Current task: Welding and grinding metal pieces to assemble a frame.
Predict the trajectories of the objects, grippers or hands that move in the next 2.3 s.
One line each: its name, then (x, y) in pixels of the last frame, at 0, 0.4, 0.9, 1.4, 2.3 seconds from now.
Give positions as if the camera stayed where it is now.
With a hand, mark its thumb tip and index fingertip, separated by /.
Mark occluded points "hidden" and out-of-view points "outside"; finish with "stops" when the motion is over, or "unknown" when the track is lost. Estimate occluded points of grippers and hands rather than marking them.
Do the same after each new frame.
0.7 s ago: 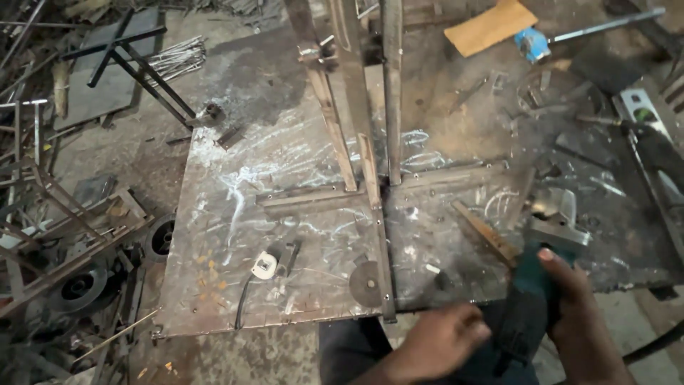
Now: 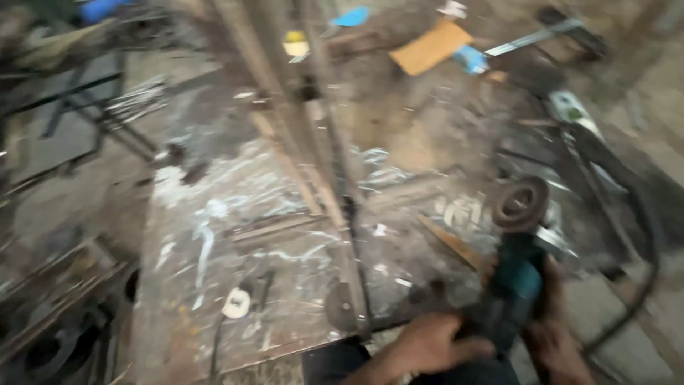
teal angle grinder: (515, 269) (537, 250) (572, 194) (589, 195) hidden
left hand: (486, 352)/(476, 326) (548, 345)/(506, 331) (435, 324)/(440, 313) (336, 247)/(359, 239) (281, 178)/(268, 158)
right hand: (548, 256)/(498, 252) (527, 264)/(522, 255) (559, 213)/(572, 215) (529, 227)/(546, 221) (332, 144)/(330, 136)

